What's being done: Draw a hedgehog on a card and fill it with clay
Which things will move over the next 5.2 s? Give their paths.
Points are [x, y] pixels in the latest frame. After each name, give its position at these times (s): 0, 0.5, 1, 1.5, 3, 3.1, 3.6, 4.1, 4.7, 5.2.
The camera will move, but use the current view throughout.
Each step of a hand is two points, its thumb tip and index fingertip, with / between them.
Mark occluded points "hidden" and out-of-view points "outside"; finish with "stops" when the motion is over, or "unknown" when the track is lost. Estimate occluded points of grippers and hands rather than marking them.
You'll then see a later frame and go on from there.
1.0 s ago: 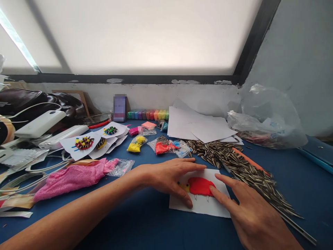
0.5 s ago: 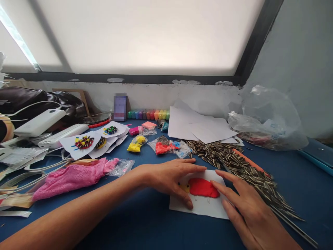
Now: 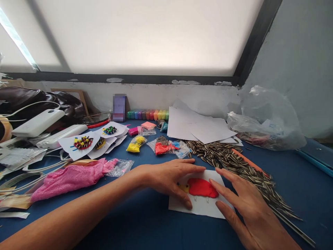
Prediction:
right hand: [218, 202]/[209, 181] [215, 205]/[208, 182] [229, 206]/[217, 192] [230, 212]/[216, 194] [216, 211]/[205, 188] [213, 206]/[202, 186] [210, 210]/[199, 193] [206, 213]/[195, 190] [210, 214]/[198, 197] [222, 208]/[210, 191]

